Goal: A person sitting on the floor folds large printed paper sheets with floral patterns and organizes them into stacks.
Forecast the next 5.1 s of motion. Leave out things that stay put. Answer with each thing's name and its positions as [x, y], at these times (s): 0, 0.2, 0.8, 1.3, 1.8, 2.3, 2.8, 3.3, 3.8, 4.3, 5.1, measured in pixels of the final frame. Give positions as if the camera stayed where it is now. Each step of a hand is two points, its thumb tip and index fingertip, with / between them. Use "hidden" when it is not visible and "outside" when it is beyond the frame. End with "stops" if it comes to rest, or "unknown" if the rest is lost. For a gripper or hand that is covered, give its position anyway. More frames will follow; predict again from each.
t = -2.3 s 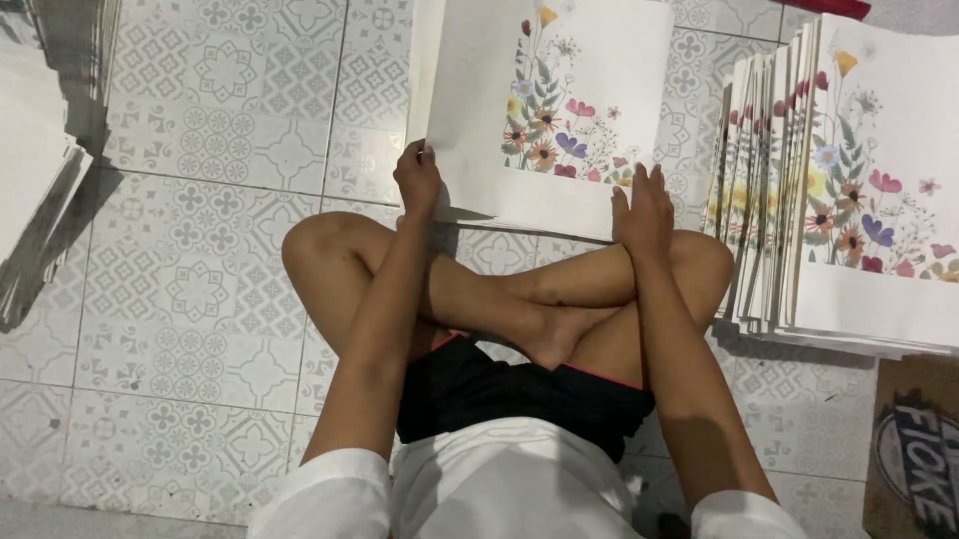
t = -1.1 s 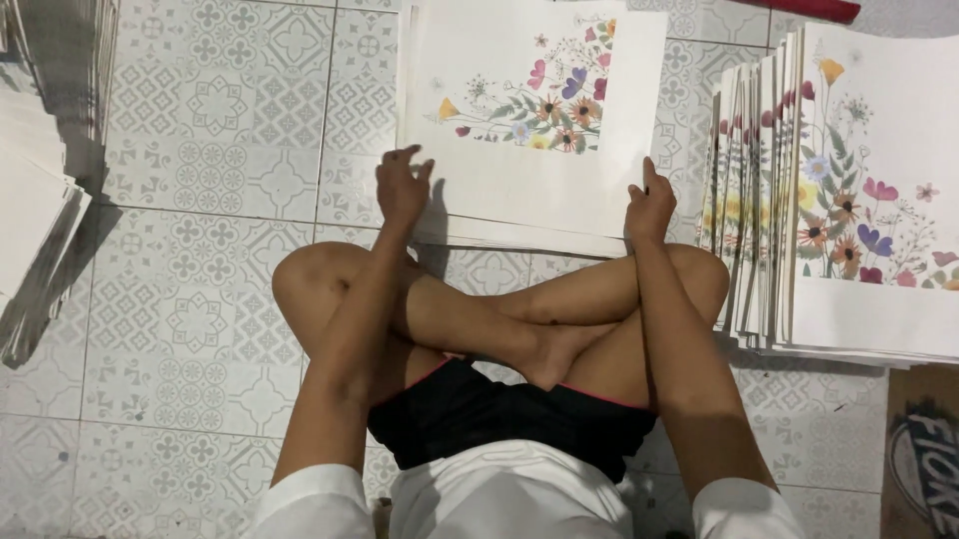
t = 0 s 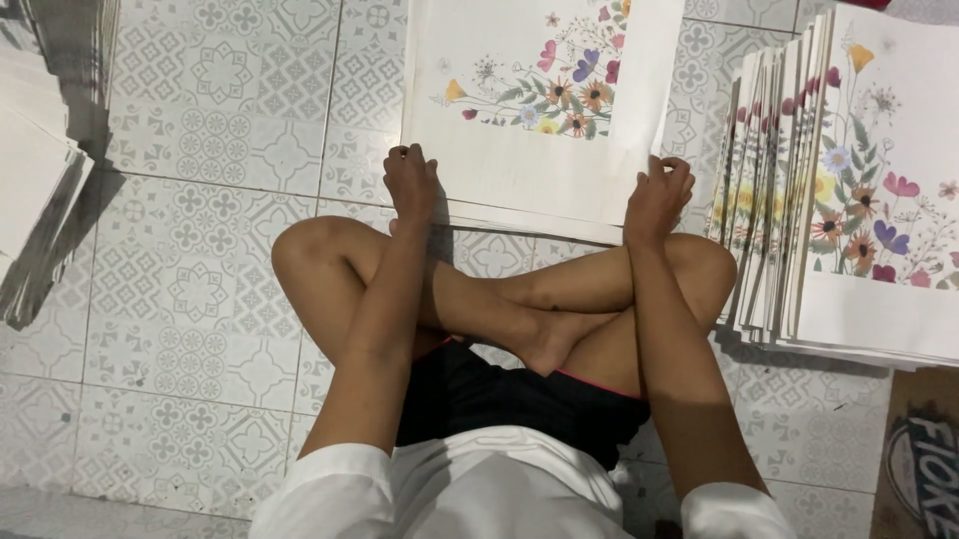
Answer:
floral printed paper sheet: [539, 93] [539, 93] [548, 94] [539, 108] [543, 108] [545, 98] [540, 114] [551, 86] stops
left hand: [433, 159]/[423, 160] [432, 160]/[410, 149] [424, 144]/[414, 144] [427, 144]/[410, 134] [423, 138]/[418, 130] [442, 147]/[412, 108] [439, 145]/[433, 109] [431, 136]/[426, 112] [432, 133]/[427, 113] [440, 133]/[442, 127] [488, 162]/[493, 149]
right hand: [641, 172]/[648, 160] [651, 164]/[646, 158] [658, 162]/[660, 153] [658, 170]/[659, 166] [652, 171]/[655, 163] [653, 171]/[661, 162] [649, 167]/[653, 169] [674, 158]/[682, 154] [658, 161]/[678, 121] [593, 187]/[620, 128] [570, 174]/[552, 142]

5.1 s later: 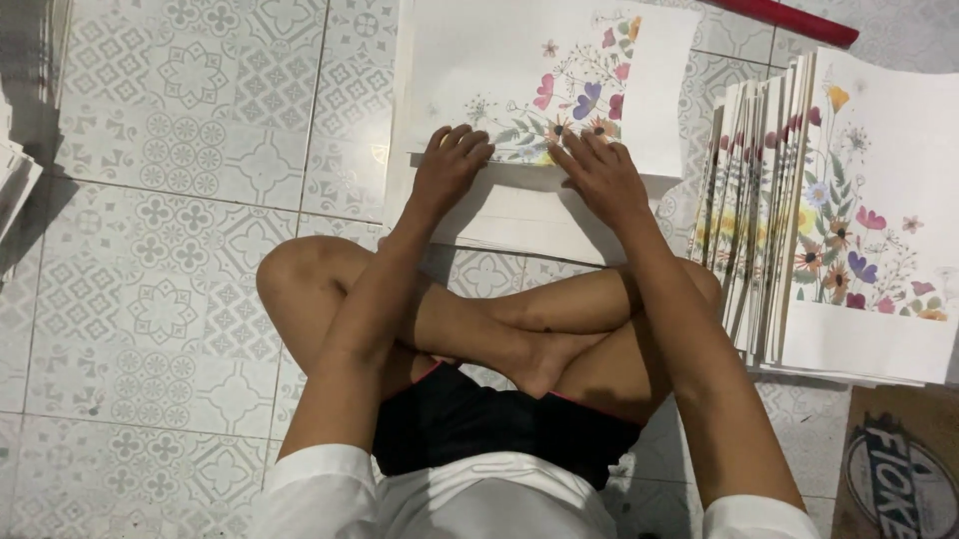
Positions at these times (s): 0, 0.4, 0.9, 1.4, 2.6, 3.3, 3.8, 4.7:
floral printed paper sheet: [547, 87] [545, 94] [537, 119] [531, 126] stops
left hand: [483, 162]/[489, 149] [475, 167]/[488, 152] [487, 191]/[502, 161] [488, 188]/[502, 162] [563, 194]/[563, 161] [475, 165]/[464, 130] [462, 169]/[446, 131] [457, 169]/[442, 138]
right hand: [566, 177]/[550, 145] [586, 175]/[567, 157] [565, 199]/[567, 164] [563, 200]/[567, 165] [545, 219]/[558, 195] [533, 215]/[549, 173] [523, 204]/[544, 159] [453, 171]/[458, 135]

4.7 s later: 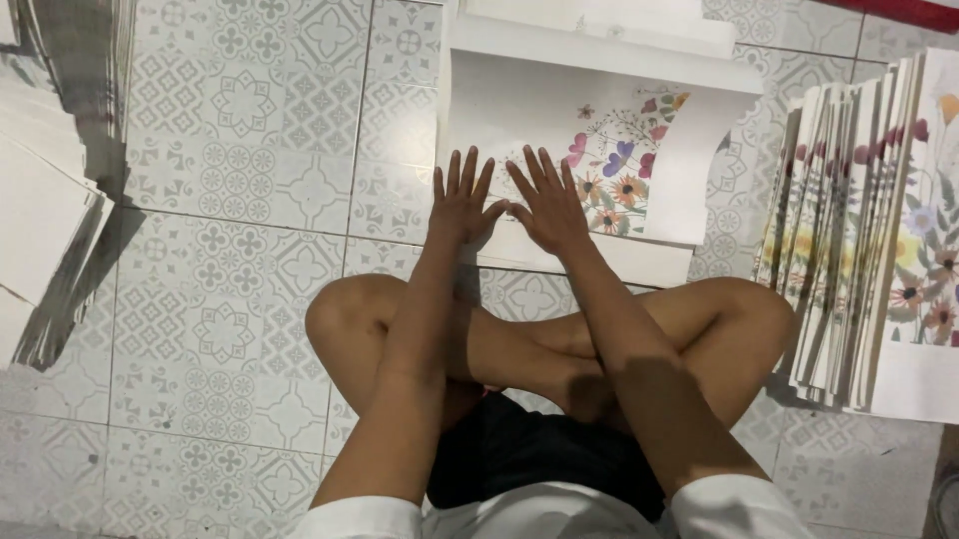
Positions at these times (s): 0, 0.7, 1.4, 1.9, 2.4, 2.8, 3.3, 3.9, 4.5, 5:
floral printed paper sheet: [587, 150] [594, 145] [604, 140] [600, 128] [594, 133] [586, 134] [605, 149] [605, 150] [617, 138] [619, 142]
left hand: [506, 198]/[490, 163] [508, 200]/[486, 162] [520, 223]/[542, 208] [516, 206]/[537, 193] [548, 212]/[519, 198] [511, 193]/[489, 159] [531, 99]/[536, 89] [610, 232]/[639, 202] [514, 191]/[505, 131] [496, 179]/[477, 140]
right hand: [503, 204]/[509, 163] [656, 215]/[678, 180] [637, 248]/[670, 197] [673, 238]/[657, 211] [598, 270]/[580, 246] [569, 288]/[563, 259] [670, 255]/[643, 198] [650, 211]/[648, 177] [695, 218]/[770, 200] [702, 205]/[751, 184]

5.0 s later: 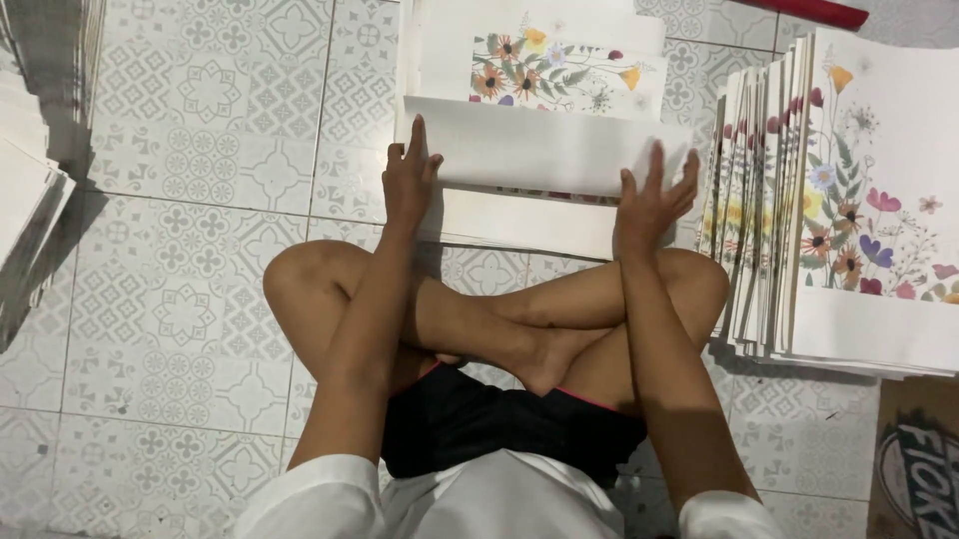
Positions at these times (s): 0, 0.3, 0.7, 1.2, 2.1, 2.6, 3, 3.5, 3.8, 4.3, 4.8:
floral printed paper sheet: [542, 114] [538, 106] [538, 109] [538, 106] [535, 113] [534, 115] [537, 114] [538, 107] [533, 109] [523, 113] [529, 107]
left hand: [440, 157]/[419, 120] [446, 151]/[431, 116] [496, 192]/[508, 154] [491, 188]/[514, 171] [519, 211]/[520, 171] [516, 227]/[509, 183] [480, 211]/[468, 171] [466, 214]/[465, 173] [466, 215]/[463, 173] [463, 212]/[459, 169] [460, 210]/[455, 167]
right hand: [622, 168]/[656, 140] [557, 191]/[566, 155] [553, 188]/[560, 150] [555, 195]/[539, 169] [522, 216]/[523, 182] [522, 217]/[523, 183] [523, 220]/[523, 186] [521, 223]/[521, 189] [500, 227]/[512, 187] [461, 220]/[472, 181] [557, 212]/[577, 176]

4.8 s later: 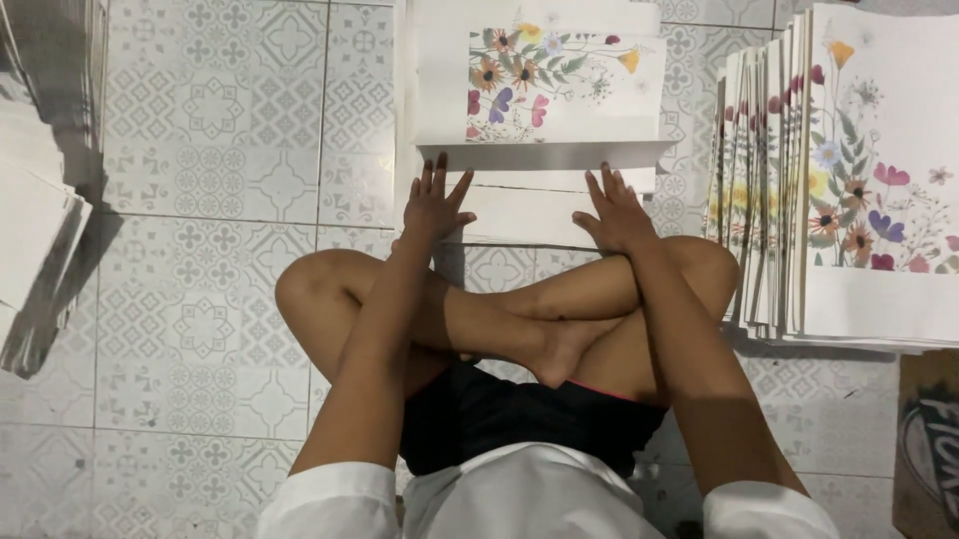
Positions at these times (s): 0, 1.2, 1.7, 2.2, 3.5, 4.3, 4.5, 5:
floral printed paper sheet: [539, 108] [539, 74] [538, 77] [548, 91] [531, 85] [527, 94] stops
left hand: [475, 214]/[468, 171] [490, 133]/[501, 128] [501, 160]/[504, 130] [506, 169]/[508, 140] [475, 148]/[450, 118] [472, 151]/[447, 124] [471, 152]/[443, 124] [463, 152]/[434, 121]
right hand: [573, 211]/[591, 174] [589, 143]/[579, 125] [559, 163]/[564, 134] [565, 171]/[568, 142] [539, 167]/[553, 138] [531, 166]/[548, 133] [567, 167]/[588, 136] [604, 163]/[642, 146]

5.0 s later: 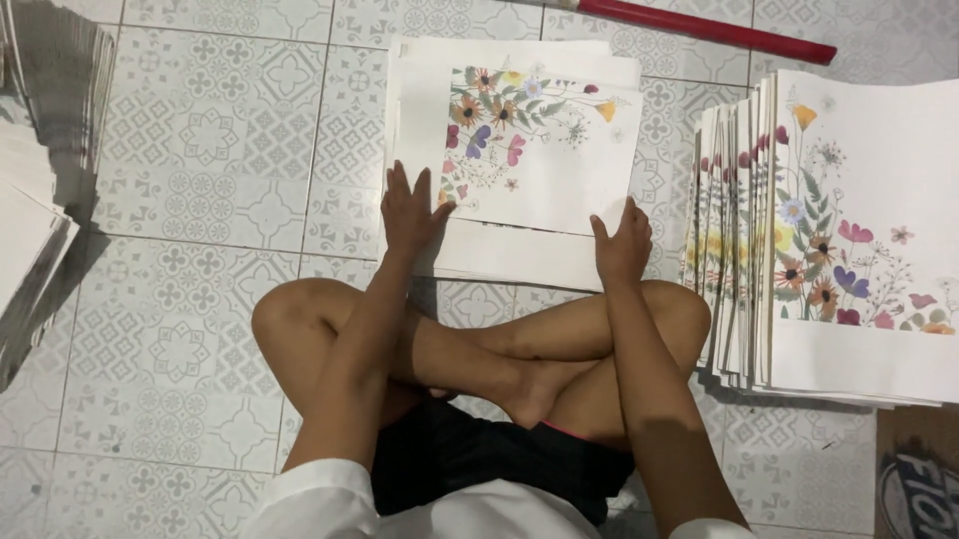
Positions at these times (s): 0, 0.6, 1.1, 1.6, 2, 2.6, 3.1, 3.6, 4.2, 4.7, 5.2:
floral printed paper sheet: [517, 147] [512, 149] [549, 156] [544, 156] [539, 161] [754, 158] [947, 247] [907, 243] [856, 241] [901, 233] [901, 233]
left hand: [452, 202]/[424, 171] [400, 187]/[389, 188] [556, 272]/[554, 283] [466, 201]/[441, 187] [482, 214]/[470, 207] [666, 217]/[651, 211] [900, 283]/[860, 276] [817, 276]/[872, 234] [794, 297]/[825, 267] [781, 282]/[807, 246] [415, 201]/[409, 193]
right hand: [591, 217]/[630, 199] [620, 213]/[652, 197] [591, 225]/[620, 198] [587, 227]/[616, 192] [587, 230]/[614, 193] [868, 232]/[917, 160] outside outside [916, 280]/[946, 247] [901, 237]/[927, 214] [606, 221]/[629, 201]

